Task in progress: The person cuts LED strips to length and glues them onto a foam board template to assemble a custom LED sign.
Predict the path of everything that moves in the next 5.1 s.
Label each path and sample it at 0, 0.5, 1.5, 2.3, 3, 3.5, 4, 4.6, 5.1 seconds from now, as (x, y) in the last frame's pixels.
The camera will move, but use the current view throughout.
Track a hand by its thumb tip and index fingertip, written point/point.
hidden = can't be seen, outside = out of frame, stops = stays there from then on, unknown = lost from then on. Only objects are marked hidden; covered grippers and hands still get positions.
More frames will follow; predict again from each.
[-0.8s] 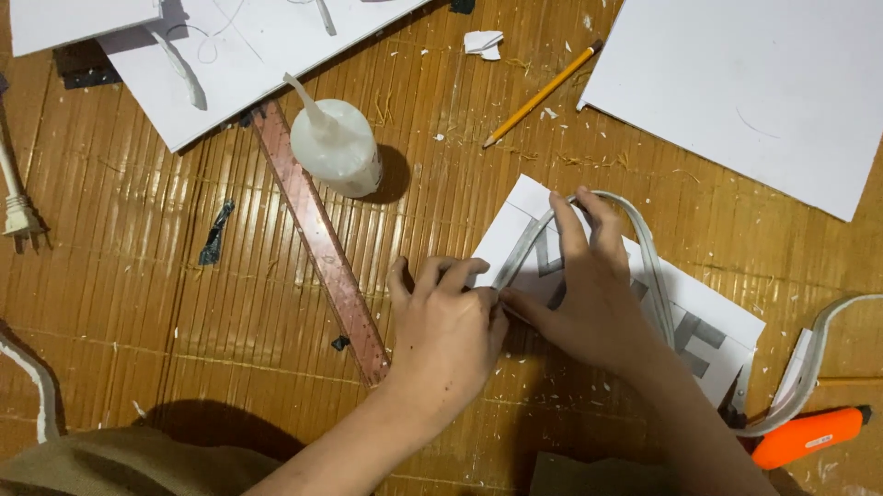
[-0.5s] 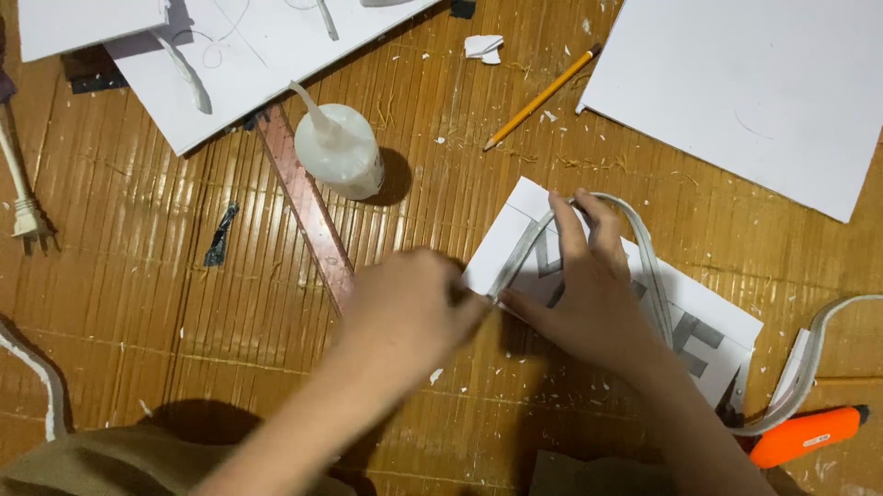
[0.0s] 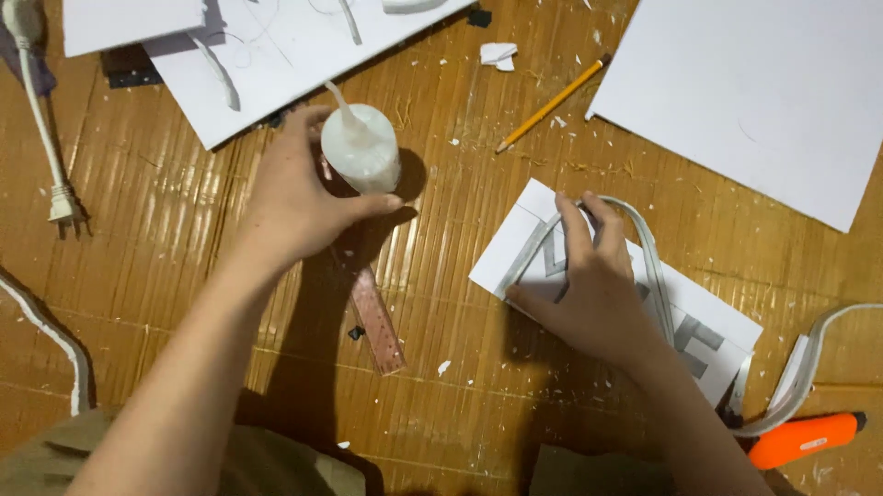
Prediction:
translucent glue bottle with nozzle: (362, 149) (394, 179) (416, 224) (417, 223) (422, 225) (419, 204) (438, 201) (335, 127) (339, 127)
left hand: (390, 210)/(332, 114) (393, 203)/(386, 140) (384, 240)/(426, 183) (390, 233)/(433, 190) (405, 234)/(437, 185) (387, 214)/(432, 167) (413, 211)/(449, 167) (387, 165)/(317, 96) (391, 209)/(350, 173)

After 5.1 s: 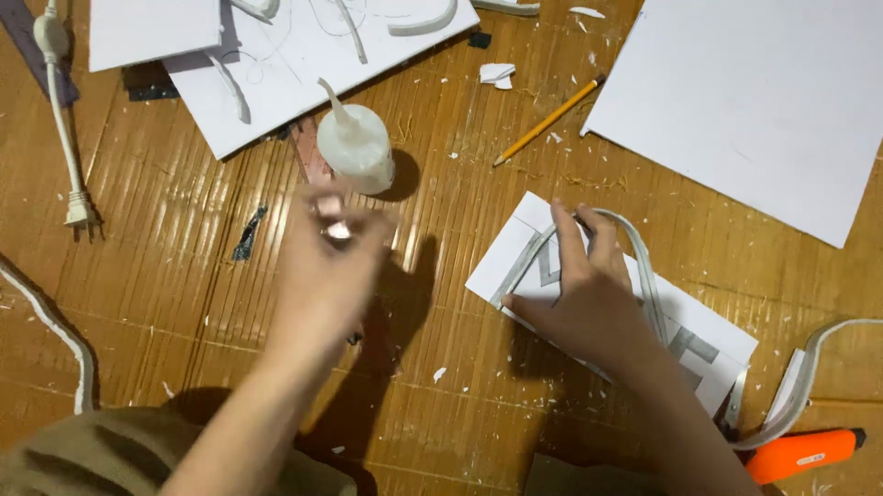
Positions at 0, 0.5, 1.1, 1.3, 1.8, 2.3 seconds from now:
left hand: (397, 221)/(359, 187) (468, 304)/(467, 257) (465, 306)/(468, 265) (476, 311)/(492, 305) (490, 289)/(482, 255) (486, 291)/(477, 259)
right hand: (508, 305)/(559, 202) (512, 303)/(553, 201) (511, 304)/(555, 196) (506, 298)/(555, 195) (496, 289)/(556, 192) (504, 305)/(557, 192)

